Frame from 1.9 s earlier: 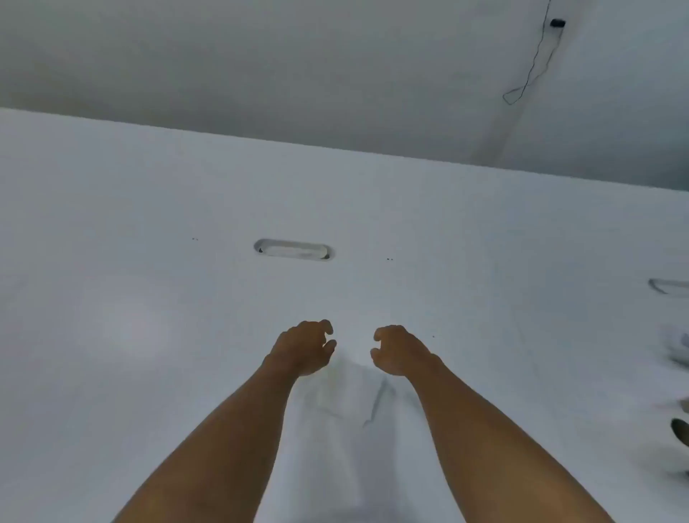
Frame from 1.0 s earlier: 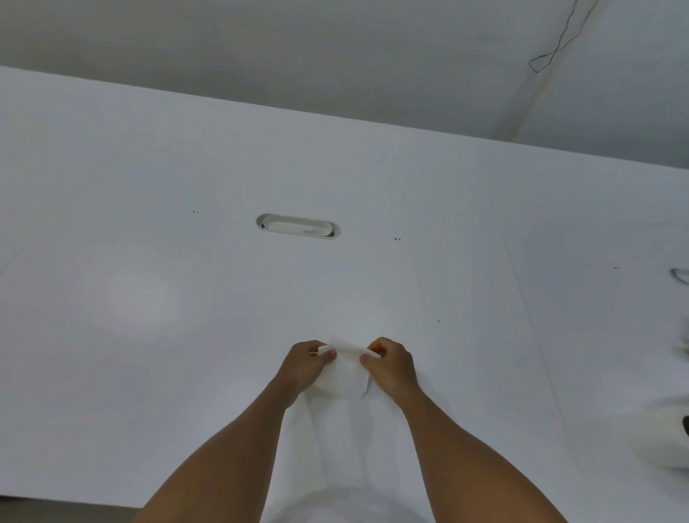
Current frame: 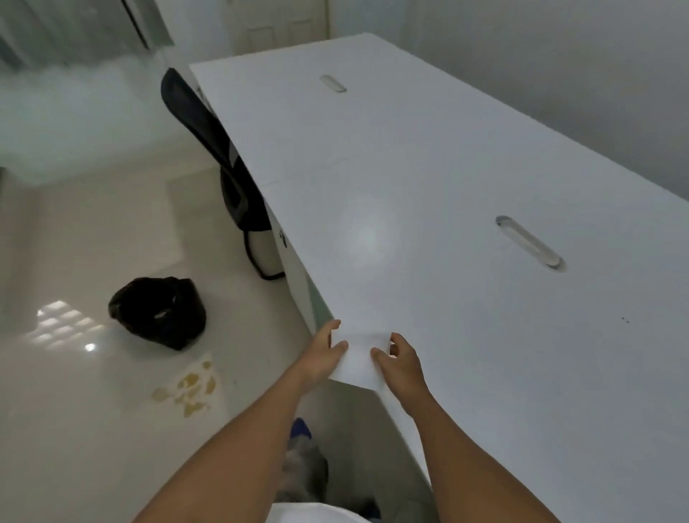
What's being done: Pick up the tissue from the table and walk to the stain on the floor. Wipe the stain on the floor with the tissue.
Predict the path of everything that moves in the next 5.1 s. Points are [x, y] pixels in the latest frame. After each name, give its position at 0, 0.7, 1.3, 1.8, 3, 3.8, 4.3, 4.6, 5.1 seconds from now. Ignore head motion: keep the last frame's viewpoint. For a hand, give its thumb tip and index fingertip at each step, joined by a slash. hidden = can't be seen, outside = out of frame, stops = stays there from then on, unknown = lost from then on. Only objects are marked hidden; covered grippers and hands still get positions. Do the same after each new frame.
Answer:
white folded tissue: [361, 358] [155, 347] [126, 326] [165, 332] [205, 356] stops
left hand: [345, 340]/[341, 321] [143, 350]/[151, 337] [121, 340]/[115, 319] [164, 344]/[157, 334] [207, 360]/[196, 354] [205, 363]/[198, 353] [206, 363]/[198, 353] [206, 365]/[198, 354] [188, 376]/[178, 372]
right hand: [375, 348]/[379, 337] [177, 339]/[186, 313] [144, 326]/[138, 319] [174, 329]/[170, 324] [205, 361]/[201, 350] [210, 363]/[207, 350] [210, 368]/[209, 354] [211, 368]/[210, 355] [212, 364]/[213, 361]

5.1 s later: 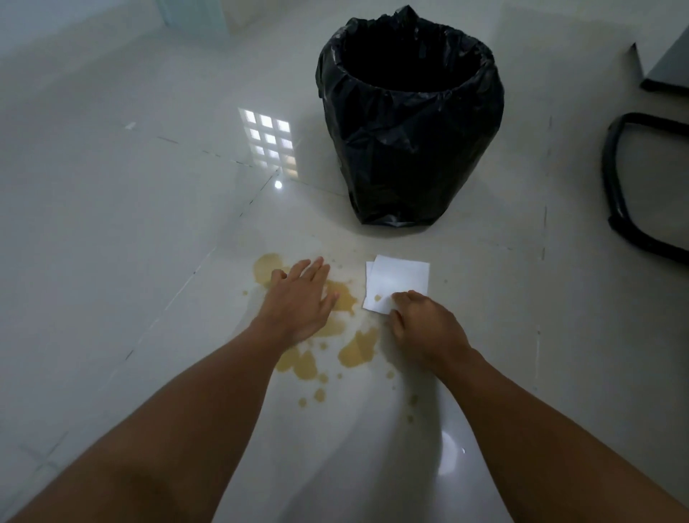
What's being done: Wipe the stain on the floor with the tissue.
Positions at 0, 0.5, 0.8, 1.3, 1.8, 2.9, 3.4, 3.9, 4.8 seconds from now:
white folded tissue: [396, 286] [395, 283] [398, 283] [396, 285] [396, 313] [452, 280] [429, 282] [467, 293] [473, 307]
left hand: [335, 289]/[325, 262] [274, 378]/[233, 319] [279, 381]/[235, 318] [279, 390]/[235, 323] [278, 385]/[235, 322] stops
right hand: [397, 310]/[399, 305] [375, 300]/[385, 272] [379, 300]/[387, 272] [382, 299]/[385, 274] [390, 333]/[388, 303] [464, 300]/[461, 295] [436, 299]/[430, 288] [476, 312]/[468, 298] [468, 325]/[465, 316]

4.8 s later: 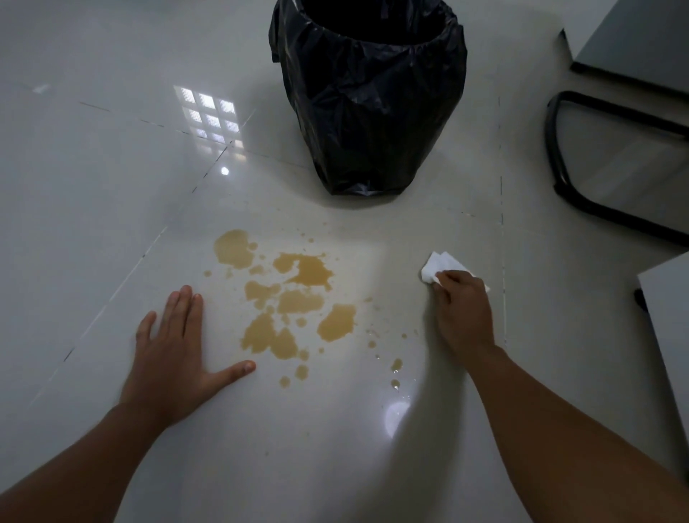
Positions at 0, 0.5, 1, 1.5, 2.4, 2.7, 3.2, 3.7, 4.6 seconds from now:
white folded tissue: [444, 270] [441, 293] [418, 333] [376, 336] [379, 295] [363, 289] [342, 304] [302, 327] [305, 345]
left hand: [250, 363]/[196, 302] [247, 367]/[195, 300] [248, 371]/[193, 297] [250, 371]/[192, 294] [242, 401]/[193, 300] [241, 400]/[192, 300] [241, 399]/[193, 302] [240, 401]/[194, 302] [231, 417]/[193, 309]
right hand: [440, 288]/[435, 279] [447, 321]/[437, 300] [418, 364]/[412, 344] [373, 357]/[371, 335] [384, 318]/[374, 289] [366, 302]/[364, 297] [349, 317]/[341, 300] [309, 351]/[293, 330] [310, 354]/[300, 329]

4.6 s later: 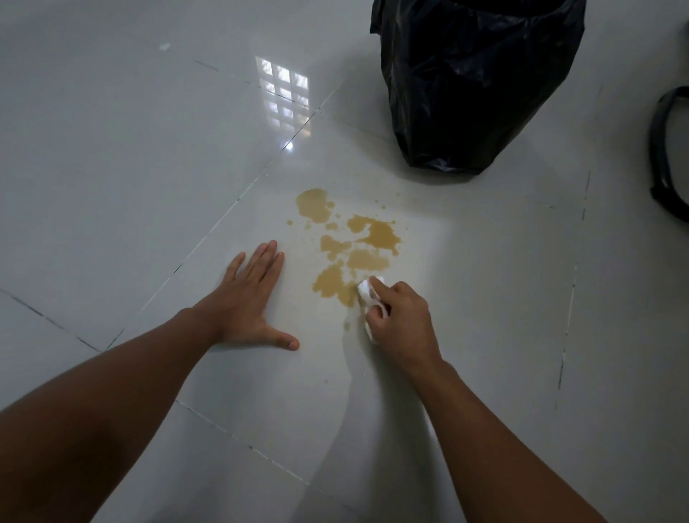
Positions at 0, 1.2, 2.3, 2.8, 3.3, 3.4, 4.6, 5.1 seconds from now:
white folded tissue: [371, 297] [339, 343] [333, 309] [330, 276] [374, 274] [359, 275] [335, 253] [363, 277]
left hand: [303, 342]/[279, 248] [292, 352]/[279, 253] [290, 338]/[263, 253] [290, 334]/[262, 254] [297, 313]/[264, 246] [297, 313]/[264, 246] [300, 325]/[265, 247] [303, 317]/[266, 251]
right hand: [375, 305]/[368, 282] [349, 357]/[356, 350] [342, 310]/[348, 315] [338, 278]/[339, 285] [367, 286]/[365, 282] [359, 291]/[352, 285] [337, 252]/[338, 258] [359, 281]/[364, 282]

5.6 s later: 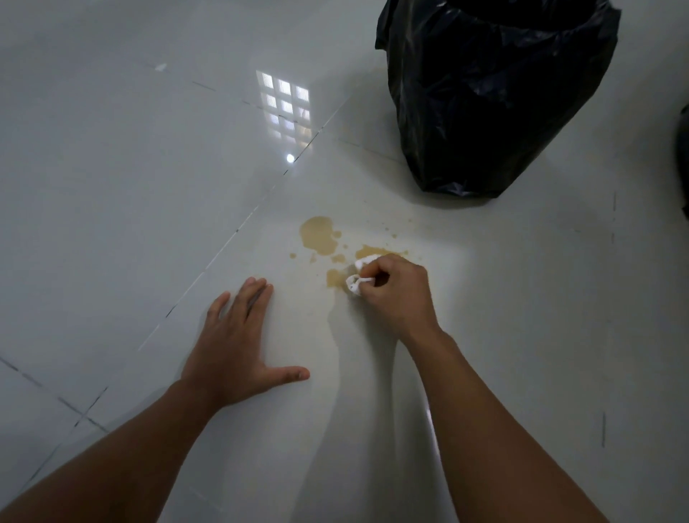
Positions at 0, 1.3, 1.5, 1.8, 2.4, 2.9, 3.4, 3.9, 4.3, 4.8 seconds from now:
white folded tissue: [361, 274] [380, 270] [397, 270] [439, 251] [382, 271] [374, 285] [374, 250] [400, 217] [345, 250] [380, 213]
right hand: [366, 287]/[364, 286] [384, 283]/[380, 267] [401, 280]/[400, 262] [446, 262]/[446, 251] [386, 285]/[380, 269] [372, 301]/[367, 296] [371, 262]/[369, 246] [400, 225]/[398, 224] [349, 260]/[341, 256] [381, 223]/[379, 220]

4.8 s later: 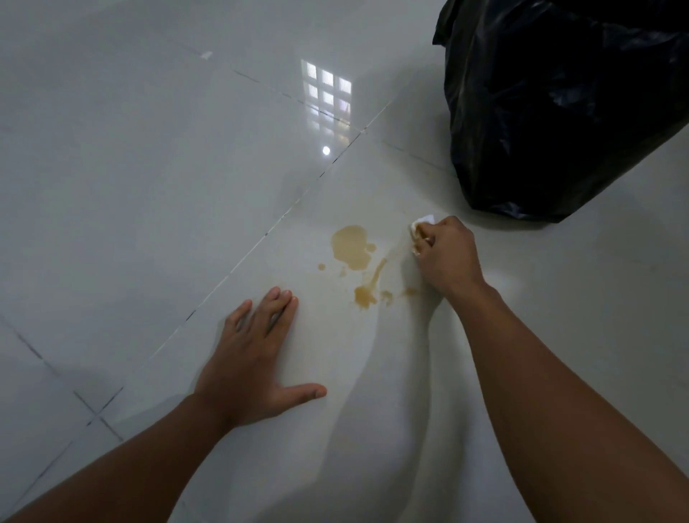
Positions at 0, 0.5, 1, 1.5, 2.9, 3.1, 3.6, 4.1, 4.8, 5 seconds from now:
white folded tissue: [422, 229] [359, 274] [439, 280] [418, 284] [324, 271] [301, 271] [281, 267] [375, 246] [344, 236] [328, 253]
left hand: [323, 390]/[291, 303] [325, 388]/[292, 304] [325, 387]/[292, 302] [325, 389]/[292, 302] [295, 353]/[244, 293] [298, 360]/[246, 297] [303, 372]/[255, 298] stops
right hand: [423, 241]/[420, 236] [365, 290]/[353, 277] [442, 294]/[434, 281] [424, 296]/[419, 275] [331, 269]/[325, 271] [307, 265]/[306, 270] [278, 272]/[282, 274] [370, 256]/[363, 251] [353, 243]/[336, 238] [343, 264]/[322, 256]

